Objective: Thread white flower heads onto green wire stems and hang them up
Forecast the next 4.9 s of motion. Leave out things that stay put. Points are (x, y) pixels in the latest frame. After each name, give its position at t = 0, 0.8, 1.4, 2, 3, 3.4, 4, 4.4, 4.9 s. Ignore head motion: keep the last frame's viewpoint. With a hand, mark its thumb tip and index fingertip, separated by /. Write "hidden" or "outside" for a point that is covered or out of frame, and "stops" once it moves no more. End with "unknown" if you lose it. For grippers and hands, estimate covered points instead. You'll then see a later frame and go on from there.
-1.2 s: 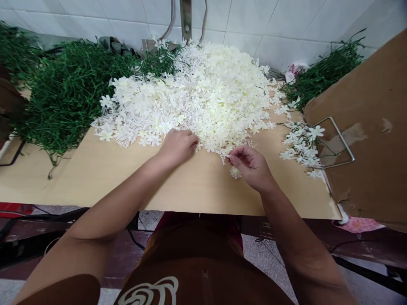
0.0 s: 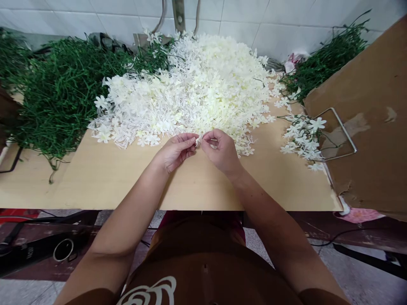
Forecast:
forked green wire stem: hidden hidden (184, 162) (189, 170) stops
white flower head: (198, 141) (199, 143) (205, 158) (212, 165) (205, 154) (203, 158) (205, 155) stops
left hand: (199, 140)/(196, 137) (205, 146)/(200, 142) (183, 143)/(188, 142) (193, 154)/(193, 152) (201, 154)/(199, 155) (199, 156)/(200, 157) (202, 151)/(200, 159) stops
right hand: (201, 141)/(203, 143) (200, 144)/(202, 146) (204, 158)/(212, 158) (211, 165)/(217, 165) (203, 153)/(209, 155) (199, 158)/(206, 158) stops

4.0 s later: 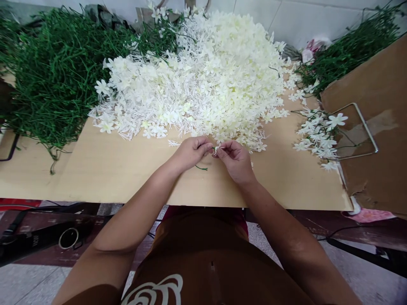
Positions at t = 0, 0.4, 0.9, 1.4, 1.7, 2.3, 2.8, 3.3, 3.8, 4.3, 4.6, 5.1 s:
forked green wire stem: (198, 167) (201, 167) (199, 167) (201, 168) (200, 170) (218, 157) (202, 167) (198, 163) (195, 157) stops
white flower head: (216, 150) (216, 150) (214, 149) (218, 149) (214, 148) (229, 151) (219, 170) (215, 163) (216, 157) stops
left hand: (213, 145)/(210, 154) (214, 146)/(210, 154) (213, 145)/(209, 154) (219, 146)/(215, 156) (218, 148)/(211, 158) (214, 162)/(212, 167) (206, 152)/(210, 156) (202, 148)/(207, 147) (194, 119)/(196, 112) (199, 109)/(200, 111) (210, 125)/(203, 133) (211, 134)/(205, 139)
right hand: (215, 149)/(219, 149) (214, 149)/(219, 151) (210, 149)/(217, 150) (216, 148)/(220, 149) (211, 149)/(217, 150) (226, 151)/(233, 155) (197, 120)/(192, 117) (204, 108)/(205, 105) (219, 122)/(219, 116) (226, 128)/(228, 128) (220, 122)/(223, 122) (220, 130)/(220, 132)

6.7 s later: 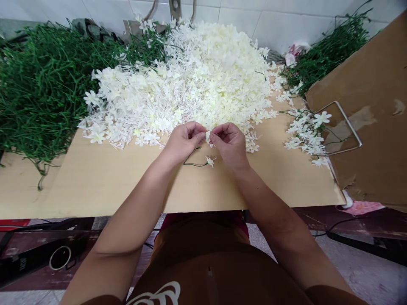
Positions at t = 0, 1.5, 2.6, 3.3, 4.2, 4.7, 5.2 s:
left hand: (205, 136)/(206, 134) (210, 132)/(206, 133) (210, 134)/(209, 132) (214, 134)/(206, 133) (192, 148)/(195, 149) (202, 143)/(200, 143) (205, 141)/(200, 141)
right hand: (209, 134)/(215, 133) (212, 133)/(215, 136) (214, 132)/(216, 132) (210, 134)/(211, 130) (204, 142)/(212, 145) stops

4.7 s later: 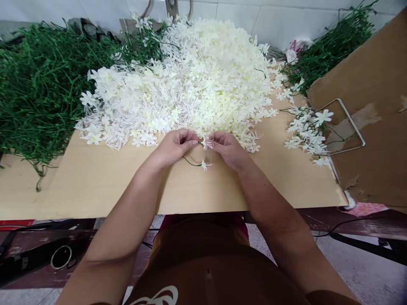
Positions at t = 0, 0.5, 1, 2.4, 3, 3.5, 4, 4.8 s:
white flower head: (205, 164) (207, 164) (210, 159) (202, 163) (205, 152) (204, 160) (207, 162) (208, 161)
left hand: (198, 143)/(197, 143) (201, 141)/(197, 142) (202, 139)/(197, 140) (202, 137)/(197, 143) (203, 134)/(197, 144) (209, 134)/(197, 146) (206, 136)/(199, 146) (204, 134)/(200, 145)

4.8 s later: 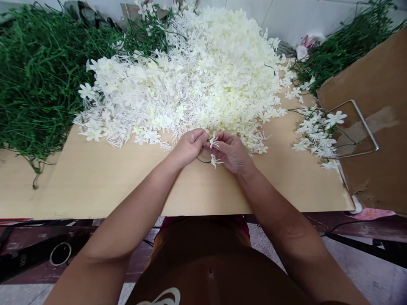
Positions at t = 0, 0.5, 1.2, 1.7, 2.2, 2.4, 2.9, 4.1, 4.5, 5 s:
forked green wire stem: (200, 159) (202, 161) (204, 161) (208, 158) (361, 106) (345, 110) hidden hidden hidden hidden
white flower head: (213, 141) (214, 141) (211, 142) (213, 139) (379, 113) (357, 98) hidden hidden hidden hidden
left hand: (211, 133)/(206, 144) (212, 134)/(208, 145) (209, 136)/(206, 146) (213, 133)/(208, 144) (189, 107)/(191, 123) (177, 106)/(181, 119) (177, 118)/(180, 119) (195, 127)/(195, 130) (202, 128)/(198, 129) (200, 127)/(195, 129)
right hand: (211, 143)/(215, 140) (212, 144)/(218, 143) (206, 143)/(217, 142) (205, 140)/(216, 140) (304, 117)/(296, 107) (221, 143)/(216, 137) (197, 139)/(194, 140) (209, 128)/(212, 124) (205, 128)/(210, 125) (205, 126)/(208, 123)

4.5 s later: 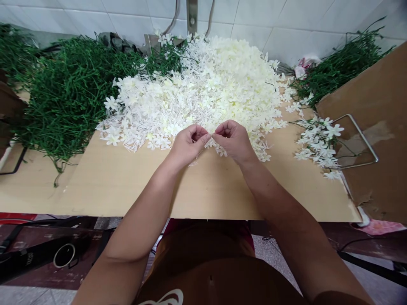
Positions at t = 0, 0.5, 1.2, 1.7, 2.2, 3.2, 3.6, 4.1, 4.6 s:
small white flower piece: (211, 136) (210, 136) (208, 135) (208, 136) (206, 137) (191, 135) (199, 136) (209, 137) (212, 137)
left hand: (209, 136)/(206, 137) (207, 135)/(204, 137) (206, 134)/(203, 135) (204, 137)/(204, 138) (203, 140)/(201, 140) (185, 132)/(184, 135) (194, 134)/(198, 130) (205, 134)/(203, 136) (209, 136)/(208, 140)
right hand: (212, 136)/(216, 133) (212, 135)/(216, 132) (210, 134)/(215, 132) (211, 133)/(214, 132) (210, 134)/(213, 133) (204, 150)/(199, 150) (207, 147)/(204, 152) (215, 136)/(214, 139) (216, 135)/(213, 138)

